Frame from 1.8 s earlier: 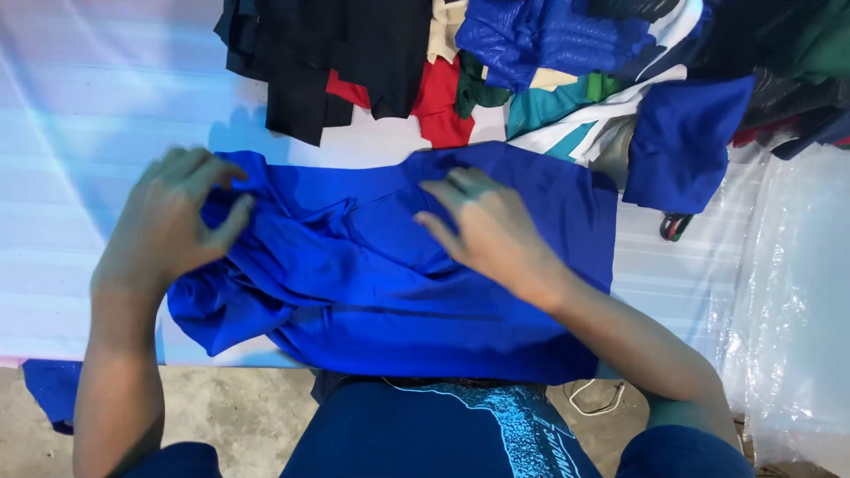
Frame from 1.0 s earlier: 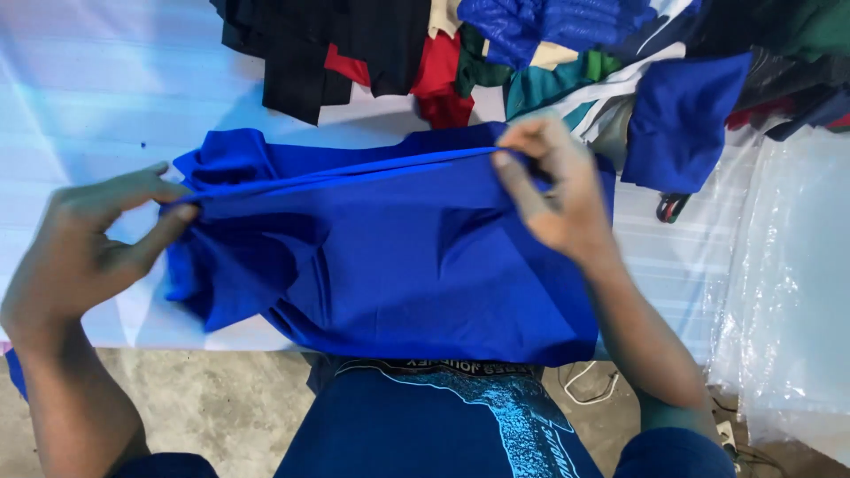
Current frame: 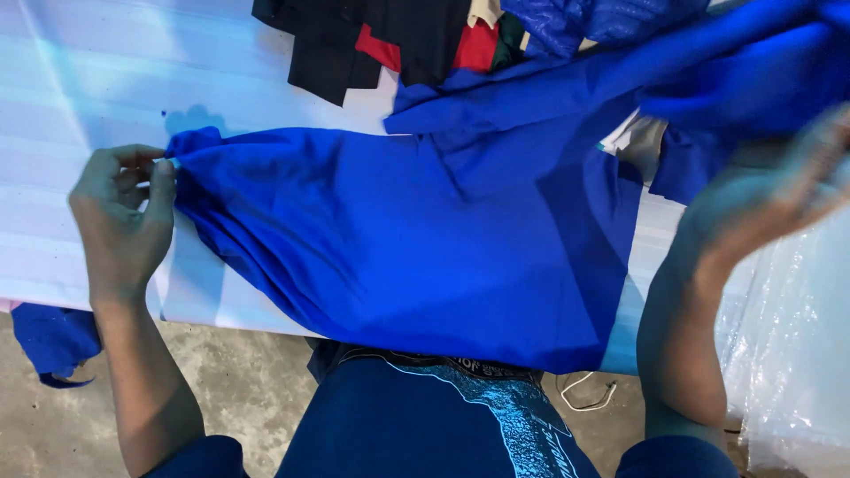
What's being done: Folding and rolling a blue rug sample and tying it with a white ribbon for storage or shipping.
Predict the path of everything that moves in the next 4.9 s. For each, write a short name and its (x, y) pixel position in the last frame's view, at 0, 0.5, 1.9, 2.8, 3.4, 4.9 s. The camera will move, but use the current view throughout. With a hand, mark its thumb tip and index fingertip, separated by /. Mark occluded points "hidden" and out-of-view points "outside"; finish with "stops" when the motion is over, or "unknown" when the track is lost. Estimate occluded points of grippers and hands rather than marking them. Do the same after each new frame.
blue fabric panel: (624, 86) (548, 118) stops
blue fabric panel: (405, 246) (389, 240) (384, 246) (385, 250) (377, 241) (393, 247)
left hand: (163, 162)/(157, 156) (150, 198)/(123, 193) (152, 247)/(108, 229) (193, 169)/(198, 145) (172, 97)/(162, 86) (305, 147)/(262, 73)
right hand: (836, 125)/outside (540, 128)/(575, 86) (521, 274)/(532, 245) (569, 333)/(569, 319) (559, 217)/(575, 198) (572, 192)/(587, 162)

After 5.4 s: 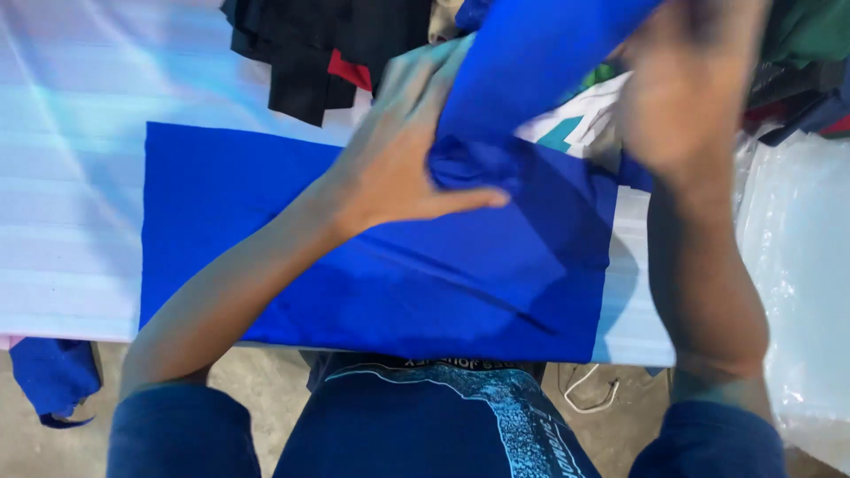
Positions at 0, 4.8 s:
blue fabric panel: (531, 66) (394, 143)
left hand: (502, 186)/(476, 60) (435, 132)/(427, 78)
right hand: (659, 32)/(641, 26) (413, 99)/(426, 64)

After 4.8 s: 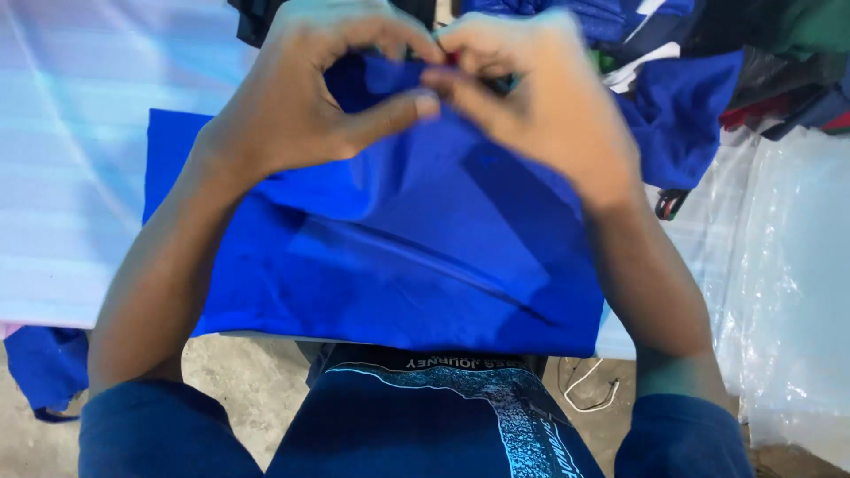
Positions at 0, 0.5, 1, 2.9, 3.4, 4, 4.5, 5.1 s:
blue fabric panel: (398, 133) (410, 68) (394, 79) (576, 109) (470, 82) (371, 220) (375, 248) (374, 243)
left hand: (440, 120)/(432, 66) (343, 13)/outside outside (490, 155)/(495, 121) outside (94, 184)/(99, 135) (199, 186)/(182, 146) (172, 164)/(171, 126)
right hand: (418, 87)/(432, 53) (556, 8)/(575, 8) (457, 46)/(471, 46) outside unknown

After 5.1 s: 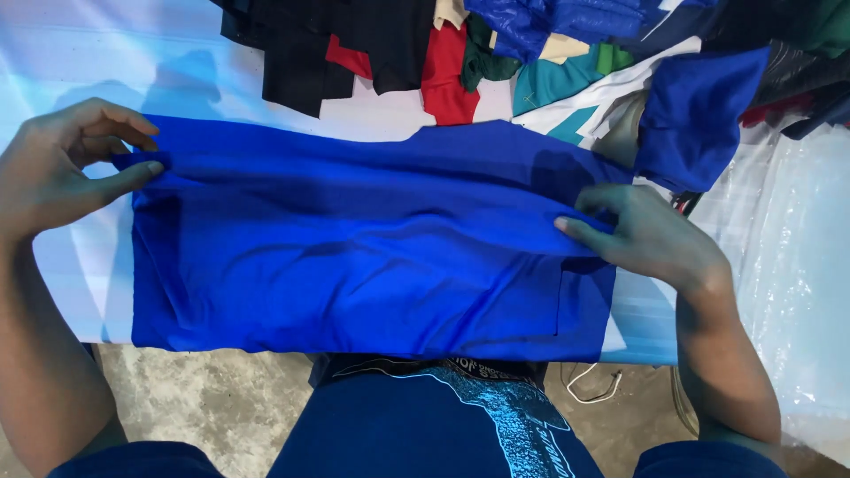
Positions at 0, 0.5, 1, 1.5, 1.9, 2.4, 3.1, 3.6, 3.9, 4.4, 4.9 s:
blue fabric panel: (372, 252) (374, 255) (373, 254) (370, 243) (369, 240) (370, 236) (377, 238) (380, 244) (382, 243) (384, 245) (390, 245)
left hand: (155, 177)/(152, 136) (161, 177)/(149, 146) (159, 183)/(150, 148) (151, 145)/(135, 127) (157, 130)/(136, 121) (163, 152)/(141, 122) (213, 288)/(205, 266) (210, 327)/(202, 298) (185, 307)/(178, 288) (166, 300)/(142, 266) (156, 295)/(123, 262)
right hand: (559, 219)/(584, 237) (554, 244)/(558, 220) (578, 194)/(588, 179) (593, 176)/(587, 168) (587, 163)/(583, 154) (627, 186)/(592, 145) (602, 293)/(592, 280) (632, 308)/(632, 294) (598, 313)/(608, 305) (626, 314)/(619, 301) (637, 321)/(630, 309)

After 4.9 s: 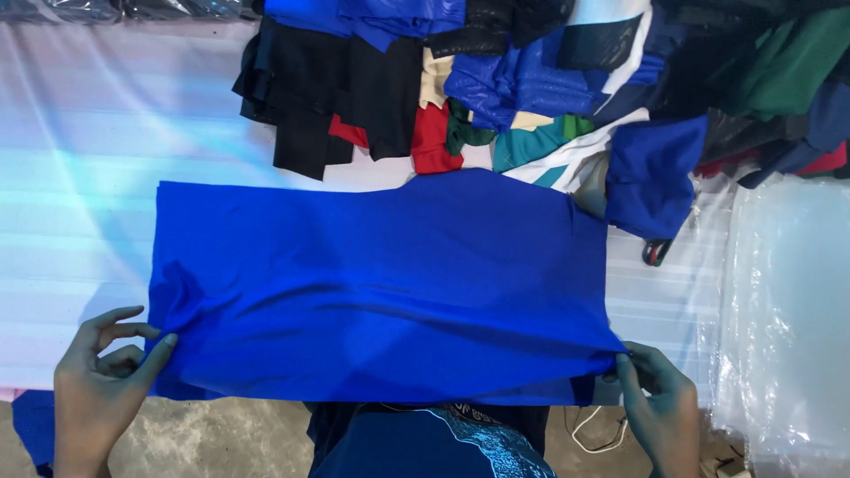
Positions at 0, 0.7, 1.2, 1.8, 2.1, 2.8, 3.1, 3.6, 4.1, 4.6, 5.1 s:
blue fabric panel: (385, 289) (396, 293) (394, 291) (389, 295) (387, 293) (387, 293) (384, 292) (388, 293) (389, 295) (385, 283) (380, 263)
left hand: (166, 342)/(138, 311) (163, 341)/(138, 311) (173, 352)/(150, 323) (162, 364)/(145, 335) (153, 319)/(133, 295) (168, 265)/(133, 253) (155, 263)/(152, 265) (211, 233)/(197, 206) (268, 217)/(262, 205) (257, 191)/(254, 177) (245, 214)/(233, 211)
right hand: (622, 358)/(616, 347) (601, 365)/(594, 387) (592, 383)/(599, 387) (612, 403)/(619, 415) (624, 344)/(627, 335) (591, 278)/(608, 258) (591, 278)/(601, 272) (574, 261)/(575, 244) (522, 217)/(524, 205) (522, 183)/(532, 173) (532, 252)/(547, 238)

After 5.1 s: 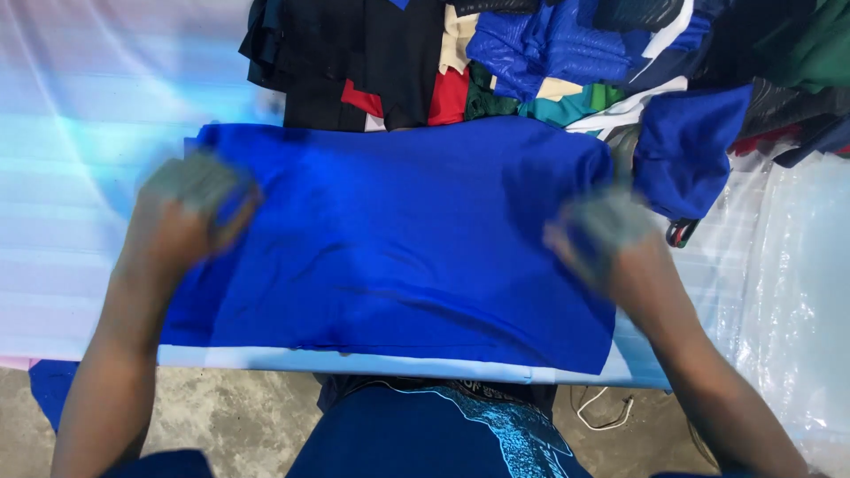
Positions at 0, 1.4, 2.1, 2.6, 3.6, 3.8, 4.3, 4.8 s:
left hand: (253, 188)/(240, 184) (157, 331)/(148, 312) (187, 144)/(185, 139) (197, 157)/(196, 144) (197, 150)/(194, 134) (191, 151)/(192, 133) (185, 154)/(189, 144) (183, 160)/(181, 147)
right hand: (551, 233)/(567, 218) (597, 375)/(609, 366) (562, 202)/(574, 173) (574, 200)/(585, 169) (570, 158)/(582, 135) (575, 166)/(579, 154) (558, 172)/(579, 129) (581, 154)/(600, 149)

